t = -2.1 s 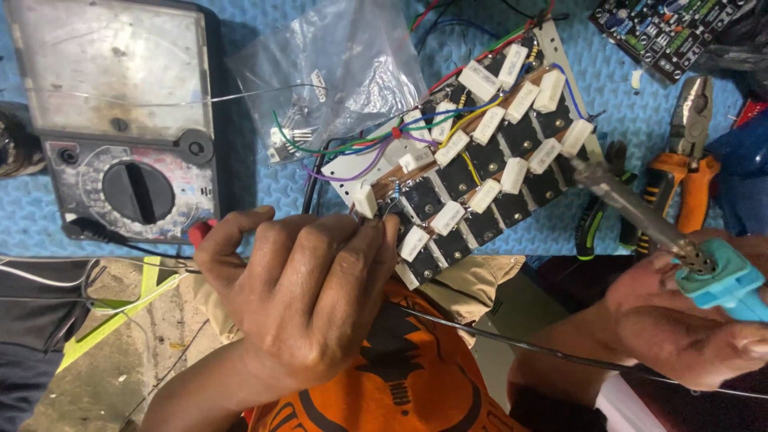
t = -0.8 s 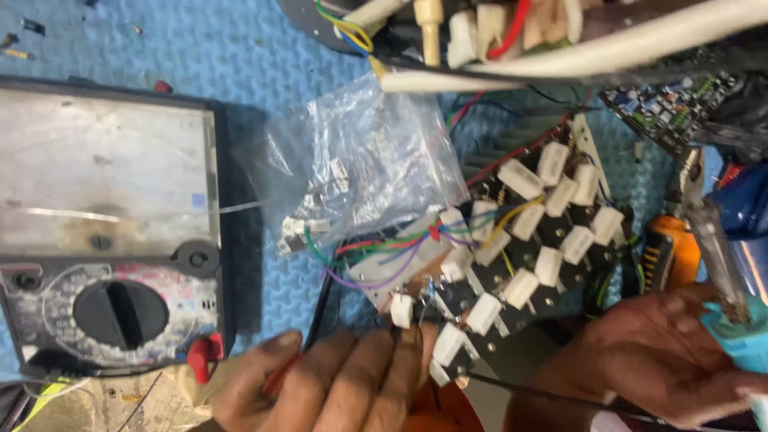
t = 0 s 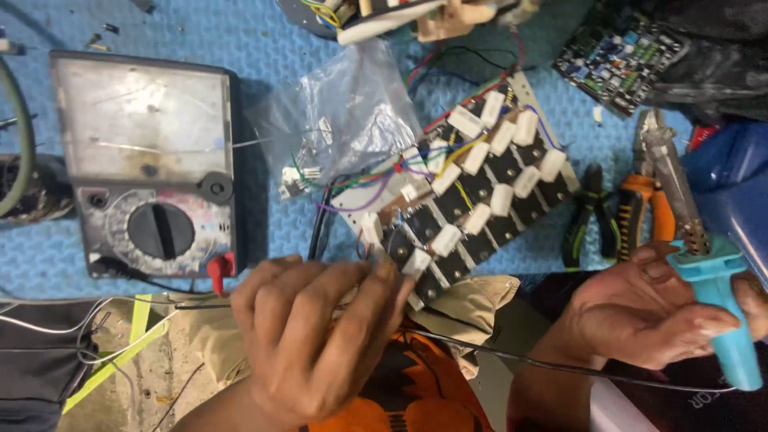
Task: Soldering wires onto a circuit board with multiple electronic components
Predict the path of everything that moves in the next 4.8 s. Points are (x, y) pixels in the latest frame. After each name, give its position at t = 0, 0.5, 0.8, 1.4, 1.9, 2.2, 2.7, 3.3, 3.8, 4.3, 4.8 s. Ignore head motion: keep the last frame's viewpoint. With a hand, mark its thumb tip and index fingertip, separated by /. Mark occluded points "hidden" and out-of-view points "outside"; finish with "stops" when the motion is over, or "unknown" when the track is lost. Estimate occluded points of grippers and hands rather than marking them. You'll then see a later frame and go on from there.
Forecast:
turquoise soldering iron: (704, 260) (722, 369) (748, 399) (693, 348) (694, 341) (692, 339) (690, 340) (684, 335) (691, 343) (689, 342) (704, 349)
thin black wire: (390, 244) (352, 267) (352, 267) (379, 233) (381, 230) (376, 226) (348, 271) hidden hidden hidden (382, 232)
right hand: (718, 323)/(730, 294) outside/(741, 409) outside (693, 400)/(689, 358) (693, 393)/(685, 354) (690, 389)/(705, 366) (688, 390)/(713, 377) (683, 384)/(701, 364) (692, 392)/(709, 369) (688, 392)/(701, 358) (701, 403)/(682, 367)

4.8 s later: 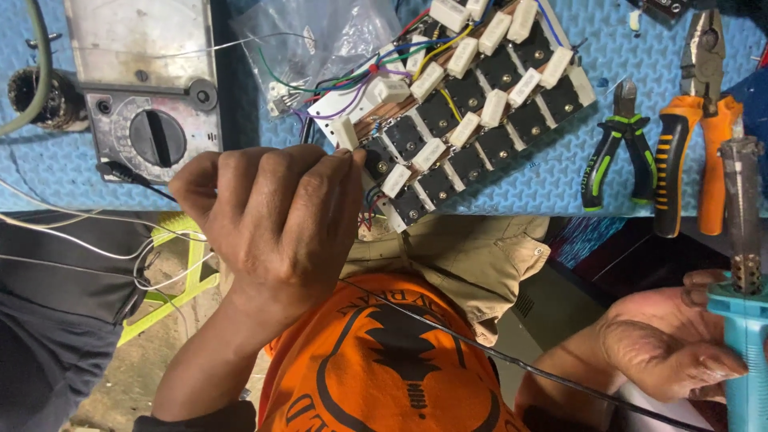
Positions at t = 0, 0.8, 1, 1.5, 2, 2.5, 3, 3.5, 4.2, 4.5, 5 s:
turquoise soldering iron: (746, 300) (755, 296) (739, 302) (696, 281) (594, 207) (557, 176) (540, 168) (540, 166) (537, 174) stops
silver solder wire: (210, 49) (210, 49) (259, 42) (251, 111) (339, 168) (354, 166) (354, 163) (353, 165) hidden hidden hidden
thin black wire: (364, 146) (346, 186) (346, 186) (346, 186) (346, 186) (346, 186) (346, 186) (346, 186) (368, 153) stops
left hand: (357, 140)/(339, 161) (174, 88)/(168, 72) (240, 58)/(227, 11) (201, 81)/(204, 122) (309, 165)/(295, 181) (319, 178)/(324, 168) (320, 163)/(321, 169) (325, 165)/(324, 177) (367, 166)/(342, 164) (350, 165)/(349, 152) (348, 153)/(346, 144)
right hand: (733, 361)/(716, 321) (740, 352)/(753, 319) (736, 366)/(764, 347) (758, 366)/(749, 297) (665, 252)/(660, 210) (624, 208)/(618, 158) (607, 202)/(603, 150) (609, 195)/(604, 147) (605, 215)/(605, 163) (604, 210)/(598, 166) (599, 220)/(600, 166)

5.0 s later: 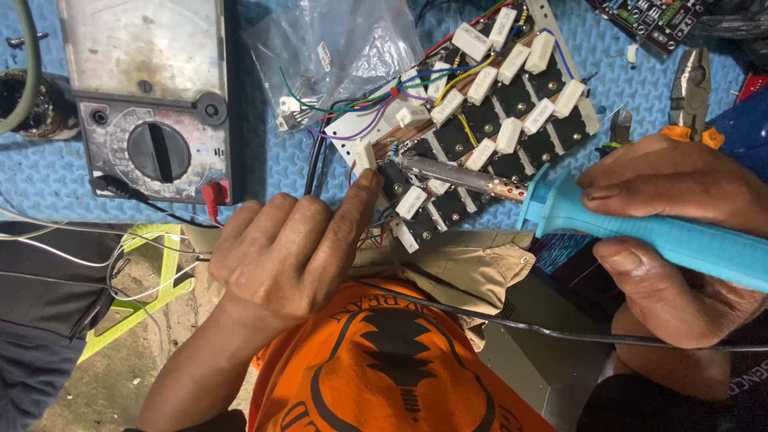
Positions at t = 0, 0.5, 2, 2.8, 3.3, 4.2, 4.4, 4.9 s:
turquoise soldering iron: (547, 203) (547, 202) (664, 243) (740, 295) (484, 357) (187, 292) (221, 241) (255, 180)
left hand: (367, 177)/(367, 169) (374, 187)/(360, 171) (375, 188)/(363, 183) (378, 210)/(351, 210) outside/(329, 389) (314, 277)/(300, 320) (365, 241)/(340, 252) (375, 194)/(353, 207)
right hand: (610, 249)/(612, 198) (611, 242)/(608, 197) (758, 301)/(721, 307) (744, 362)/(766, 336) (469, 393)/(476, 395) outside (639, 263)/(712, 214) (599, 210)/(665, 192)

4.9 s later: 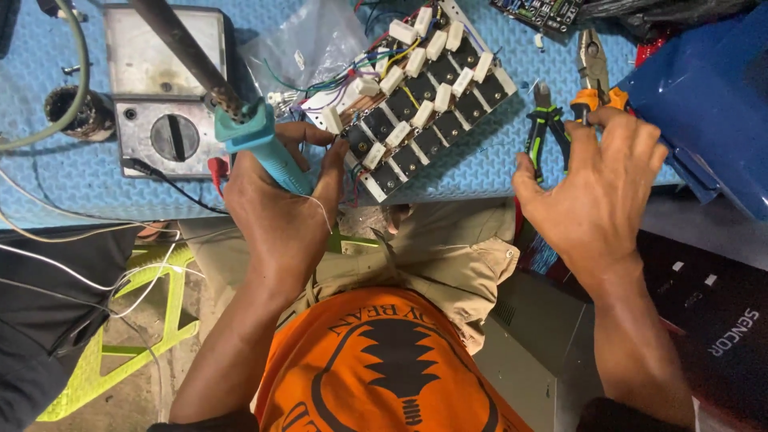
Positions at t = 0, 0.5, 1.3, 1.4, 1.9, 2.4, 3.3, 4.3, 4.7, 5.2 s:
turquoise soldering iron: (246, 127) (248, 124) (249, 129) (232, 130) (230, 123) (229, 120) (237, 122) (247, 138) (249, 136) (252, 134)
green and black wire cutters: (546, 125) (558, 128) (614, 109) (612, 107) (645, 88) (659, 118) (624, 114) (407, 126) (375, 123) hidden
silver solder wire: (324, 211) (317, 205) (308, 209) (307, 210) (301, 212) (305, 211) (311, 207) (315, 212) stops
thin black wire: (344, 132) (340, 135) hidden hidden hidden hidden hidden (322, 159) stops
left hand: (338, 142)/(320, 147) (334, 138)/(321, 142) (342, 146)/(331, 139) (337, 147)/(323, 134) (341, 135)/(323, 145) (339, 135)/(322, 130) (337, 134)/(322, 140) (337, 140)/(326, 148) (331, 141)/(320, 161) (333, 139)/(322, 155)
right hand: (529, 157)/(574, 133) (547, 141)/(588, 129) (583, 117)/(594, 63) (592, 109)/(582, 58) (626, 116)/(595, 80) (633, 113)/(640, 91) (577, 125)/(603, 77) (408, 79)/(399, 77) (372, 63)/(394, 88) (364, 74)/(393, 96)

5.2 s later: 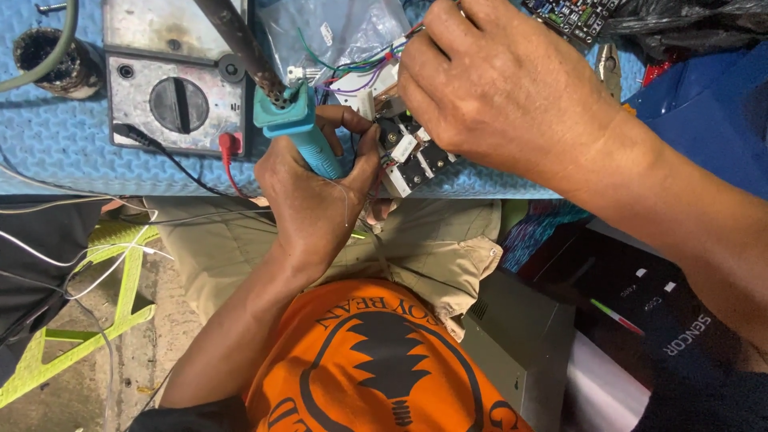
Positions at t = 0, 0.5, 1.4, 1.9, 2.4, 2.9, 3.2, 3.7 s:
green and black wire cutters: hidden hidden hidden hidden hidden (635, 71) (602, 90) (487, 110)
left hand: (371, 124)/(359, 141) (370, 125)/(360, 137) (367, 128)/(357, 137) (369, 125)/(359, 133) (368, 125)/(362, 134) (374, 127)/(366, 141) (378, 122)/(370, 128) (377, 126)/(365, 132)
right hand: (421, 59)/(446, 86) (420, 59)/(447, 94) (408, 73)/(394, 57) (435, 53)/(454, 90) (438, 71)/(419, 41) (619, 87)/(656, 37) (588, 101)/(626, 64) (528, 83)/(527, 90)

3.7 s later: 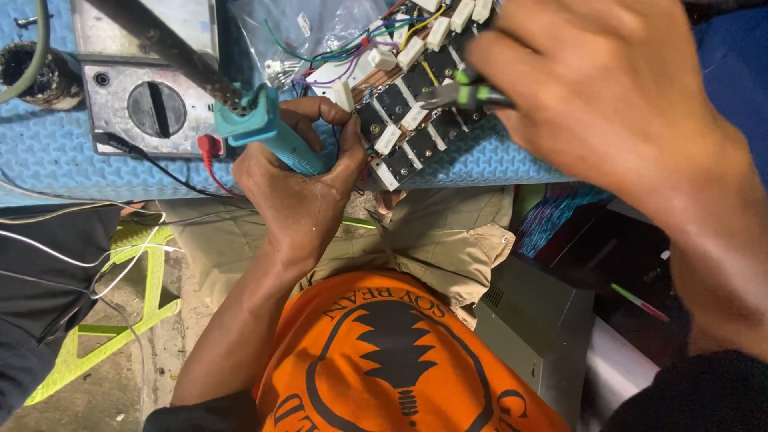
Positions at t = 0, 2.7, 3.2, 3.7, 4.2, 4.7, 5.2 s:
turquoise soldering iron: (247, 116) (237, 105) (236, 105) (235, 109) (238, 109) (206, 130) (192, 127)
green and black wire cutters: (470, 92) hidden hidden (369, 85) (438, 63) (522, 35) (616, 61)
silver solder wire: (314, 210) (297, 196) (297, 197) (296, 200) (300, 200) (279, 223) (263, 235)
thin black wire: (336, 138) (319, 131) (321, 131) (320, 135) (321, 136) (336, 121) (350, 125)
left hand: (350, 118)/(336, 126) (333, 113)/(318, 125) (333, 111)/(321, 123) (333, 113)/(324, 120) (333, 117)/(324, 129) (329, 123)/(300, 159) (344, 144)/(304, 168)

